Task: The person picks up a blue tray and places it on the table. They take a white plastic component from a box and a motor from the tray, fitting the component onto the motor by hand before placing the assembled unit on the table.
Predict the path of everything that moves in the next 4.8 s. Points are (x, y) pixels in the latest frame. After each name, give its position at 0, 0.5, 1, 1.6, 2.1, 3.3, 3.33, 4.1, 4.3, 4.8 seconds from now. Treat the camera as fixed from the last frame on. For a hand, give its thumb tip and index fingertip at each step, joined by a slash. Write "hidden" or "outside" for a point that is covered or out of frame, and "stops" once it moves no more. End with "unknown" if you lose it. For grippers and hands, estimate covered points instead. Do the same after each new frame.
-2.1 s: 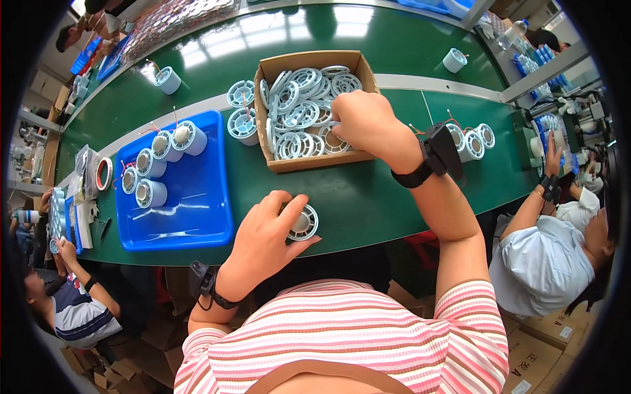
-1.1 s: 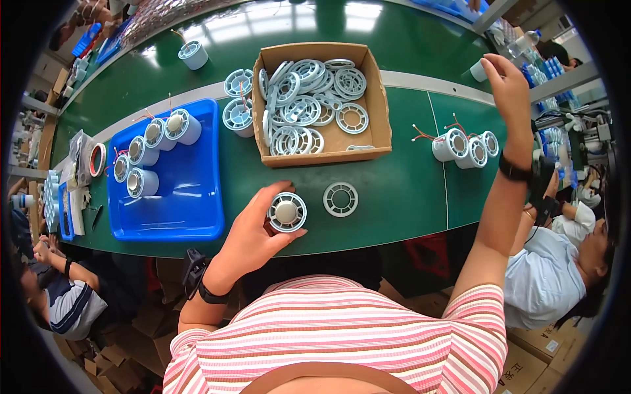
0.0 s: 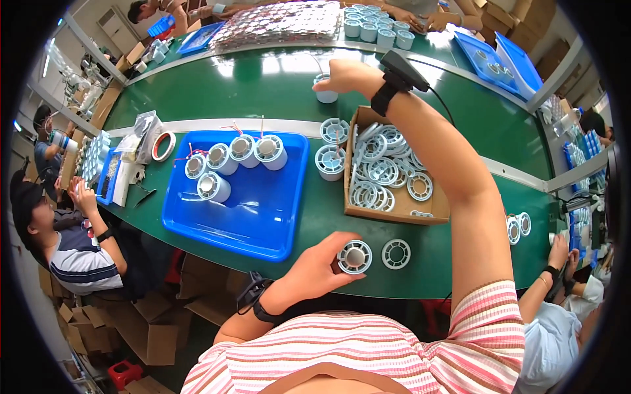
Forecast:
white cylindrical motor with wires: (354, 257) (353, 258) (352, 253) (350, 252) (336, 255) (346, 254) (349, 255) (372, 271) stops
white cylindrical motor with wires: (325, 89) (309, 114) (313, 122) stops
white spoked plastic ring: hidden hidden hidden (389, 151) (388, 274) (427, 247) (428, 248) (372, 269) stops
left hand: (360, 275)/(359, 240) (353, 275)/(355, 240) (354, 271)/(352, 237) (356, 272)/(355, 237) (348, 273)/(348, 232) (362, 276)/(369, 238) (363, 276)/(370, 239) (367, 281)/(378, 249) stops
right hand: (319, 90)/(332, 78) (300, 122)/(305, 110) (319, 115)/(335, 111) (392, 162)/(389, 153) (399, 264)/(394, 256) (425, 266)/(434, 237) (426, 265)/(437, 235) (367, 282)/(374, 243) (369, 282)/(372, 247) (375, 280)/(373, 251)

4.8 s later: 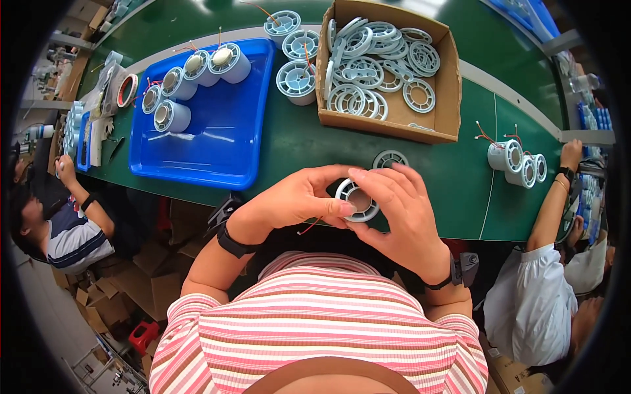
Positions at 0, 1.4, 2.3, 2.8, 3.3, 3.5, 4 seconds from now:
white cylindrical motor with wires: (357, 200) (487, 152) stops
white cylindrical motor with wires: (172, 116) (217, 139) (363, 192) (363, 188) (347, 174) (347, 169) hidden
white spoked plastic ring: (390, 164) (389, 175) (362, 192) (365, 186) (368, 174) (369, 170) hidden
white spoked plastic ring: (357, 199) (496, 152) stops
left hand: (352, 209)/(362, 177) (213, 162)/(204, 117) (357, 211)/(368, 167) (347, 202)/(368, 163) (360, 177)/(369, 151) (362, 172)/(368, 149) (346, 164)/(349, 145)
right hand: (361, 216)/(355, 177) (379, 193)/(394, 157) (356, 209)/(363, 166) (359, 208)/(366, 159) (366, 193)/(385, 149) (366, 200)/(384, 154) (344, 186)/(352, 141)

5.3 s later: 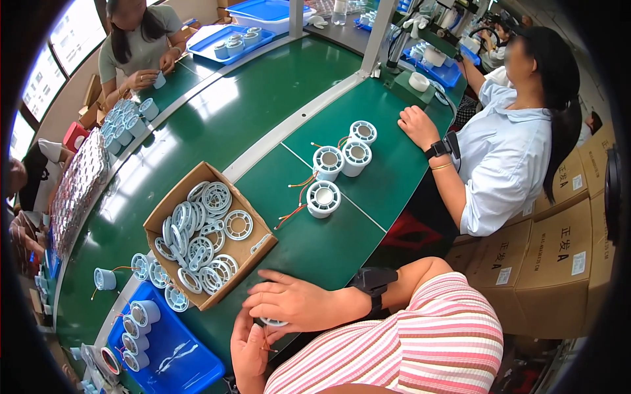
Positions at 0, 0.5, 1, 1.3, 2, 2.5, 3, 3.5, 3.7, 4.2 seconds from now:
white cylindrical motor with wires: (274, 317) (309, 243) (319, 194) (333, 172) (356, 133) (365, 140) stops
white cylindrical motor with wires: (145, 313) (145, 313) (145, 313) (145, 313) (145, 313) (145, 313) (145, 313) (164, 321) (162, 319) (202, 344)
white spoked plastic ring: (274, 317) (308, 242) (319, 193) (333, 170) (357, 130) (368, 134) stops
white spoked plastic ring: hidden hidden hidden hidden hidden hidden (220, 218) (207, 237) (262, 311) (287, 308)
white motor with fitted ring: (327, 163) (327, 163) (328, 147) (338, 132) (367, 104) (374, 109) stops
white motor with fitted ring: (355, 158) (355, 158) (360, 154) (374, 142) hidden hidden hidden hidden hidden hidden
white motor with fitted ring: (362, 134) (362, 134) (362, 134) (371, 122) (392, 101) hidden hidden hidden hidden hidden
left hand: (255, 323)/(253, 301) (258, 323)/(260, 305) (265, 327)/(266, 311) (264, 326)/(265, 311) (266, 327)/(266, 310) (269, 337)/(270, 322) (280, 384)/(276, 373) (154, 343)/(147, 323) (162, 345)/(148, 320) (209, 372)/(182, 354)
right hand: (272, 329)/(254, 314) (297, 259)/(285, 227) (308, 210)/(301, 174) (322, 187)/(319, 152) (347, 146)/(348, 113) (348, 158)/(362, 115) (236, 224)/(227, 223) (227, 231)/(220, 229) (259, 295)/(247, 294) (300, 312)/(281, 301)

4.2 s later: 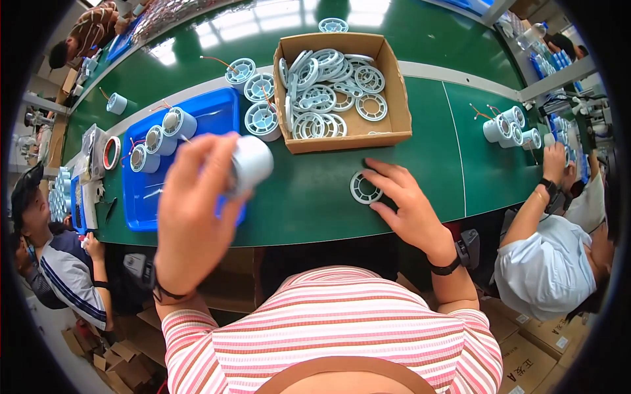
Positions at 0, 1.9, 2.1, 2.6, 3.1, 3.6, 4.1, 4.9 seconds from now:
white cylindrical motor with wires: (246, 164) (332, 197) (335, 192) (332, 192) (333, 190) (333, 189) (333, 187) (483, 139)
white spoked plastic ring: (367, 187) (343, 189) (345, 185) (339, 186) (340, 185) (342, 184) (343, 183) (490, 138)
left hand: (240, 193)/(241, 143) (337, 195)/(339, 178) (341, 188)/(341, 174) (332, 200)/(337, 179) (336, 198)/(338, 181) (334, 196)/(333, 183) (339, 195)/(325, 161) (334, 192)/(327, 167)
right hand: (374, 201)/(370, 177) (348, 212)/(348, 164) (349, 208)/(351, 158) (349, 209)/(340, 154) (331, 211)/(328, 159) (313, 212)/(309, 169) (336, 204)/(334, 171) (477, 142)/(489, 120)

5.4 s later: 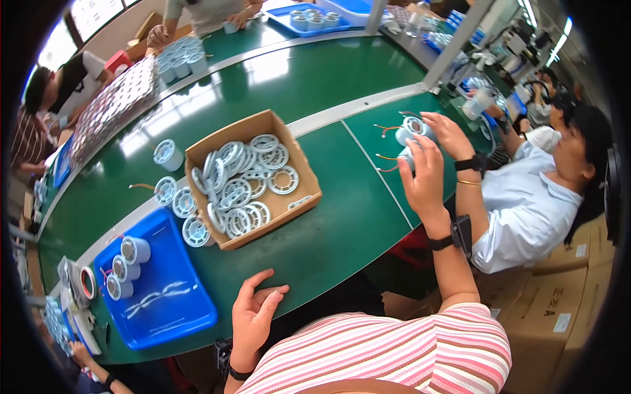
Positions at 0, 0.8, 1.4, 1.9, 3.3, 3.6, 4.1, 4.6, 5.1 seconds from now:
white cylindrical motor with wires: (408, 160) (408, 169) (408, 176) (408, 176) (408, 176) (408, 176) hidden hidden hidden
white cylindrical motor with wires: (135, 250) (144, 259) (157, 258) (273, 292) (289, 287) (289, 289) (393, 185) (401, 174) (401, 174)
white cylindrical motor with wires: (126, 267) (126, 267) (126, 267) (126, 267) (126, 267) (126, 267) (136, 278) (239, 295) (273, 296)
white spoked plastic ring: (413, 157) (414, 165) (415, 172) (415, 172) (415, 172) (415, 172) hidden hidden hidden
white spoked plastic ring: hidden (280, 138) (302, 268) (307, 262) (297, 282) (298, 282) (407, 167) (415, 159) (415, 159)
white spoked plastic ring: hidden (279, 201) (279, 201) (279, 201) (279, 201) (279, 201) (279, 201) (285, 186) (314, 260)
left hand: (277, 294)/(268, 274) (142, 294)/(137, 272) (162, 287)/(149, 257) (278, 310)/(262, 279) (282, 299)/(280, 266) (287, 299)/(284, 273) (138, 292)/(125, 267) (238, 320)/(220, 288) (283, 313)/(268, 280)
right hand: (397, 159)/(402, 137) (282, 172)/(276, 163) (305, 291)/(294, 264) (313, 289)/(291, 258) (294, 310)/(265, 281) (300, 306)/(271, 283) (388, 187)/(389, 164) (286, 185)/(286, 181) (324, 247)/(317, 240)

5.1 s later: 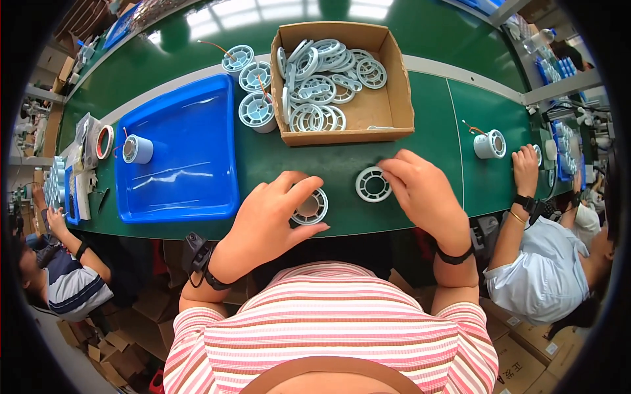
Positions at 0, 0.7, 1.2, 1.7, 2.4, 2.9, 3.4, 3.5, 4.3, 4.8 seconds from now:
white cylindrical motor with wires: (309, 205) (332, 206) (343, 203) (341, 202) (480, 146) (485, 142) (485, 142) (485, 142) hidden hidden
white cylindrical motor with wires: (137, 150) (137, 150) (137, 150) (137, 150) (137, 159) (283, 199) (295, 207) (298, 211) (336, 211) (337, 209)
white spoked plastic ring: (374, 184) (378, 191) (341, 204) (340, 201) (489, 145) (493, 141) (493, 141) (493, 141) hidden hidden
white spoked plastic ring: hidden hidden hidden hidden (372, 78) (370, 74) (368, 182) (370, 186) (336, 210) (339, 208)
left hand: (312, 227)/(317, 182) (335, 229)/(338, 183) (340, 225)/(344, 181) (337, 210)/(341, 180) (142, 166)/(139, 136) (284, 224)/(292, 187) (306, 224)/(303, 179) (309, 226)/(306, 181) (339, 230)/(342, 186) (333, 224)/(339, 187)
right hand: (392, 175)/(387, 165) (376, 215)/(375, 174) (340, 224)/(336, 181) (340, 229)/(334, 182) (476, 149)/(490, 128) (378, 74)/(380, 75) (380, 179)/(376, 160) (380, 183)/(375, 159) (337, 230)/(330, 185) (337, 230)/(335, 187)

